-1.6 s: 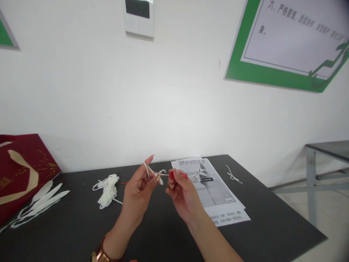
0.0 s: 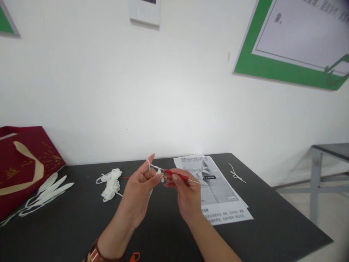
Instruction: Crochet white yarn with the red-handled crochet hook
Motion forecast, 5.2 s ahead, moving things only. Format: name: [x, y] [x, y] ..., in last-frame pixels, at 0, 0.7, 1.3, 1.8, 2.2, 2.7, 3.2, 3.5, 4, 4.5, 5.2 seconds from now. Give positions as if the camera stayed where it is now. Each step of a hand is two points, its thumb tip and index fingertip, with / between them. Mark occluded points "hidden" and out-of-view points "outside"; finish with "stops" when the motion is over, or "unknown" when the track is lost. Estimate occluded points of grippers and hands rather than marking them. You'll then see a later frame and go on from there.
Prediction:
red-handled crochet hook: [176, 175] [188, 171] [196, 171] [198, 172] [200, 173] [199, 178] [184, 194] [181, 189] [176, 194] [178, 190] [184, 193]
white yarn crochet piece: [161, 175] [168, 188] [169, 190] [169, 190] [169, 190] [167, 189] [161, 180] [159, 176] stops
left hand: [163, 173]/[154, 154] [173, 190]/[169, 162] [173, 192]/[170, 160] [170, 189]/[169, 160] [170, 189]/[170, 160] [168, 188]/[169, 161] [165, 174]/[153, 154] [161, 173]/[144, 150] [160, 174]/[143, 149] [160, 173]/[143, 148] [163, 175]/[147, 148]
right hand: [173, 175]/[172, 171] [192, 164]/[185, 170] [199, 164]/[193, 172] [201, 165]/[196, 172] [202, 166]/[196, 173] [199, 176]/[192, 180] [178, 192]/[174, 186] [176, 188]/[172, 183] [173, 197]/[164, 191] [175, 193]/[167, 187] [178, 193]/[175, 187]

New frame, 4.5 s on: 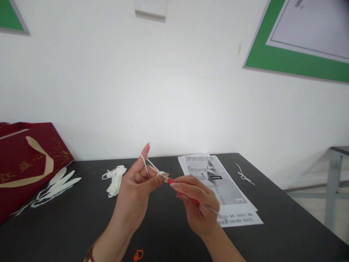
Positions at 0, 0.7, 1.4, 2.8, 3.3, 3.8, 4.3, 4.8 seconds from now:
red-handled crochet hook: [184, 191] [191, 194] [206, 180] [194, 172] [192, 172] [200, 174] [200, 193] [188, 200]
white yarn crochet piece: [164, 175] [164, 177] [165, 187] [166, 178] [167, 180] [165, 181] [165, 177] [159, 172]
left hand: [165, 172]/[148, 145] [169, 174]/[152, 146] [171, 186]/[165, 153] [170, 180]/[167, 152] [169, 177]/[164, 153] [170, 178]/[156, 146] [168, 175]/[151, 145] [159, 169]/[136, 146]
right hand: [181, 193]/[173, 188] [185, 194]/[181, 188] [208, 177]/[203, 179] [197, 164]/[193, 169] [195, 164]/[191, 168] [202, 169]/[198, 173] [192, 192]/[190, 187] [180, 202]/[175, 192]

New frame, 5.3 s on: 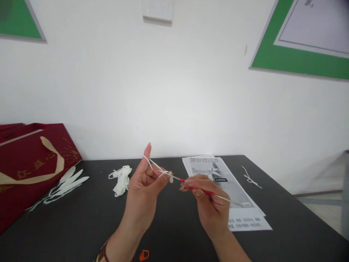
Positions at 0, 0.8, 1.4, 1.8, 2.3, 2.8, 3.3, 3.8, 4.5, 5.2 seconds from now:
red-handled crochet hook: [197, 188] [194, 191] [198, 187] [211, 180] [213, 177] [204, 173] [192, 175] [189, 174] [187, 176] [192, 174]
white yarn crochet piece: [169, 175] [168, 175] [168, 174] [171, 181] [172, 189] [173, 183] [172, 179] stops
left hand: [169, 172]/[149, 145] [168, 172]/[151, 147] [170, 171]/[149, 143] [175, 179]/[161, 146] [178, 188]/[168, 150] [178, 185]/[170, 150] [177, 178]/[169, 150] [175, 178]/[165, 148] [177, 177]/[164, 148] [174, 175]/[171, 163]
right hand: [194, 188]/[189, 185] [190, 191]/[183, 187] [195, 186]/[191, 183] [210, 178]/[205, 178] [215, 173]/[209, 177] [206, 166]/[201, 169] [195, 169]/[191, 172] [191, 169]/[188, 172] [188, 171]/[185, 173] [194, 167]/[189, 169]

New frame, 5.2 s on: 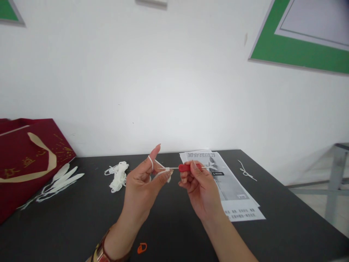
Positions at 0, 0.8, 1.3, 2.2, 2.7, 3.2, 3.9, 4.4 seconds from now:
red-handled crochet hook: [189, 168] [189, 175] [196, 171] [200, 171] [203, 173] [204, 167] [190, 167] [189, 168]
white yarn crochet piece: [168, 172] [164, 173] [160, 171] [159, 172] [160, 175] [163, 175] [169, 172] [169, 173]
left hand: [171, 170]/[167, 157] [167, 168]/[160, 146] [164, 166]/[156, 143] [165, 167]/[161, 153] [165, 171]/[160, 148] [166, 173]/[160, 147] [174, 171]/[168, 151] [173, 171]/[169, 149]
right hand: [192, 161]/[186, 163] [187, 175]/[183, 171] [196, 169]/[193, 167] [201, 170]/[201, 169] [203, 173]/[203, 171] [205, 164]/[202, 166] [193, 161]/[189, 164] [191, 161]/[189, 166]

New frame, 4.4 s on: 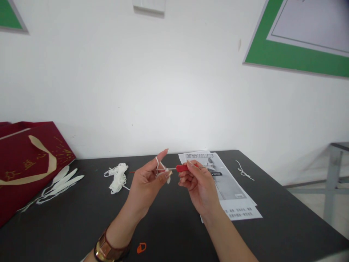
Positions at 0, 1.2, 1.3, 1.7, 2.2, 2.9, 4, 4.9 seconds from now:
red-handled crochet hook: [186, 168] [182, 179] [183, 175] [196, 170] [197, 170] [200, 172] [192, 168] [183, 167]
white yarn crochet piece: [167, 173] [165, 172] [163, 171] [161, 172] [159, 178] [161, 177] [163, 177] [165, 173]
left hand: [171, 171]/[167, 150] [167, 168]/[164, 151] [165, 168]/[163, 150] [163, 168]/[159, 147] [161, 175]/[163, 150] [163, 175]/[158, 147] [168, 178]/[167, 156] [171, 172]/[171, 159]
right hand: [188, 161]/[186, 166] [180, 180]/[174, 174] [182, 175]/[177, 172] [197, 169]/[193, 167] [200, 168]/[196, 168] [202, 169]/[198, 169] [197, 161]/[192, 162] [186, 163]/[183, 165]

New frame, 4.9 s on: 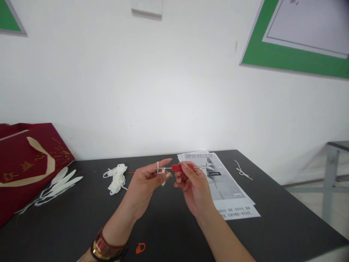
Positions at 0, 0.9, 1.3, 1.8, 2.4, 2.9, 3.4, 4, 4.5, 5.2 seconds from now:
red-handled crochet hook: [182, 167] [181, 167] [184, 166] [184, 167] [178, 168] [188, 169] [198, 170] [198, 177] [198, 173] [198, 173]
white yarn crochet piece: [163, 173] [166, 174] [166, 173] [164, 175] [163, 174] [168, 189] [168, 190] [166, 188] stops
left hand: [169, 172]/[169, 160] [170, 172]/[164, 152] [170, 172]/[165, 152] [169, 173]/[162, 154] [165, 172]/[160, 154] [173, 187]/[172, 164] [173, 188]/[173, 168] [172, 186]/[172, 186] [171, 182]/[168, 162] [172, 182]/[168, 161]
right hand: [184, 163]/[181, 165] [182, 163]/[180, 164] [186, 161]/[183, 163] [184, 163]/[181, 164] [181, 167]/[177, 166] [192, 162]/[187, 168] [201, 162]/[196, 170] [199, 173]/[194, 176] [200, 170]/[195, 174] [200, 168]/[195, 173]

